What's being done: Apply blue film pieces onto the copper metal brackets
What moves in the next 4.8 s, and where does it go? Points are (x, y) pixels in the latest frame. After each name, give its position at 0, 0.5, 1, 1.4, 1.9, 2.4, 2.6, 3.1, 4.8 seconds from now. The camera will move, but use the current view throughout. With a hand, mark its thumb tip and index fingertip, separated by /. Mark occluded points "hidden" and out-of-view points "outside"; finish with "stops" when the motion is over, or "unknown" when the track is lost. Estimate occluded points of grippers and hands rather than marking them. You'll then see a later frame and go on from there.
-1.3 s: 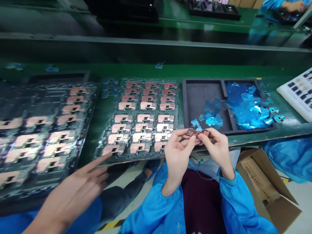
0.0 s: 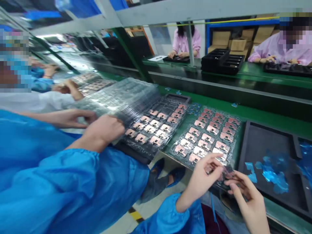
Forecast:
copper metal bracket: (227, 174) (223, 160) (226, 161) (228, 169) (258, 183) (255, 180) (240, 162) (220, 170) hidden
left hand: (222, 168)/(222, 157) (181, 132)/(182, 126) (204, 155)/(208, 148) (224, 165)/(225, 162) (229, 184)/(233, 181) (204, 162)/(202, 170) (222, 166)/(227, 159) (212, 169)/(216, 164) unknown
right hand: (231, 183)/(230, 174) (221, 159)/(225, 156) (230, 161)/(228, 159) (234, 170)/(229, 166) (257, 185)/(247, 179) (260, 188)/(249, 179) (265, 192)/(253, 181) (237, 190)/(229, 182) outside

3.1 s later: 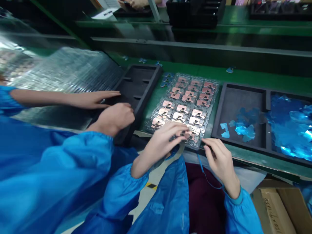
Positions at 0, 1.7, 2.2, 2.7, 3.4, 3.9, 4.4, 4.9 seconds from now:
copper metal bracket: hidden outside outside outside (241, 154) (228, 147) (228, 151) (228, 150)
right hand: (208, 148)/(202, 143) outside outside outside (252, 157)/(253, 147) (234, 145)/(229, 145) (238, 142)/(231, 149) (239, 146)/(238, 138)

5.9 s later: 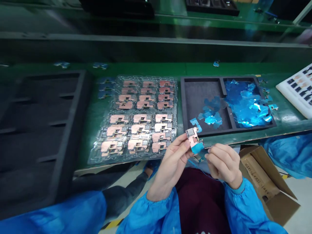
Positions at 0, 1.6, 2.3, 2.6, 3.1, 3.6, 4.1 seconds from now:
copper metal bracket: (195, 140) (134, 149) (138, 148) stops
blue film piece: (198, 149) hidden (259, 105) hidden hidden hidden hidden
left hand: (192, 139)/(191, 135) (132, 145)/(137, 147) unknown

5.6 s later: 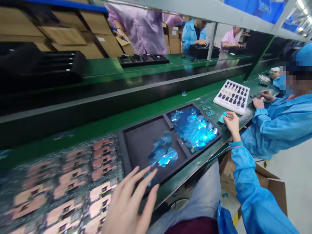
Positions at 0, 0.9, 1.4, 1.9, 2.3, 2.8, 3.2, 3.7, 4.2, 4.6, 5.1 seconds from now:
copper metal bracket: (223, 118) (222, 121) (230, 128) (196, 154) (146, 196) (139, 213) (149, 198) (142, 201) (128, 201) (132, 206) (137, 198)
copper metal bracket: (184, 94) (188, 92) (221, 123) stops
blue film piece: (223, 118) (221, 122) (228, 129) (196, 152) (149, 194) (143, 216) (153, 204) (150, 211) (198, 172) (208, 126) hidden
left hand: (161, 182)/(167, 159) (194, 91)/(191, 90) (220, 124)/(221, 122) (199, 156)/(196, 152) (154, 198)/(151, 190) (140, 213)/(147, 199) (148, 211)/(151, 193) (137, 206)/(146, 193) (129, 204)/(125, 196) (129, 203)/(131, 196) (141, 199)/(142, 197)
right hand: (224, 114)/(226, 114) (224, 119)/(225, 121) (238, 125)/(234, 127) (203, 144)/(197, 149) (158, 185)/(145, 186) (152, 193)/(143, 196) (156, 208)/(144, 211) (158, 229)/(157, 230) (196, 164)/(197, 162) (208, 126)/(207, 121) (141, 199)/(142, 192)

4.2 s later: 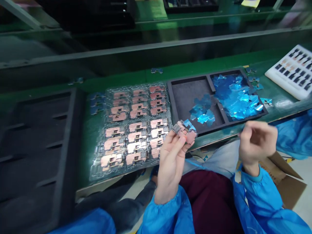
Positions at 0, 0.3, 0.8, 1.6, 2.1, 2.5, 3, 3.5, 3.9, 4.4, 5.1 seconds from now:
copper metal bracket: (185, 133) (186, 138) (187, 135) (178, 135) (132, 95) (136, 94) (138, 91) stops
copper metal bracket: (156, 70) (156, 70) (156, 70) (156, 70) (156, 70) (156, 70) (156, 70) (156, 70) (181, 57) (212, 115) (200, 127)
blue film piece: (242, 135) (250, 100) hidden hidden hidden hidden hidden hidden hidden hidden hidden
blue film piece: hidden hidden hidden hidden hidden hidden hidden hidden hidden (206, 118) (199, 127)
left hand: (185, 135)/(179, 130) (185, 134)/(182, 132) (191, 136)/(189, 136) (173, 132)/(176, 130) (133, 91)/(137, 91) (138, 92)/(143, 93) (140, 102)/(142, 103) (166, 71)/(170, 68) (183, 65)/(181, 67) (207, 123)/(200, 124) (200, 135)/(198, 127)
right hand: (242, 128)/(244, 126) (251, 100)/(252, 95) (191, 137)/(190, 133) (194, 129)/(189, 130) (222, 126)/(213, 123) (223, 127)/(216, 125) (225, 125)/(219, 124) (238, 123)/(231, 122) (240, 122)/(233, 120) (209, 114)/(209, 119) (209, 122)/(204, 122)

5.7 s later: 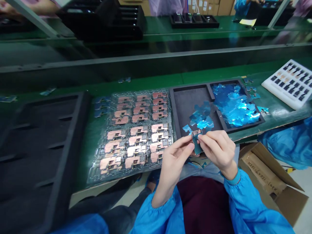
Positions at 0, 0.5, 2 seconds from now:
copper metal bracket: (196, 140) (189, 134) (191, 146)
left hand: (194, 143)/(193, 137) (188, 134)/(188, 132) (185, 153)/(184, 144)
right hand: (201, 141)/(195, 138) (204, 155)/(197, 156) (190, 146)/(191, 143)

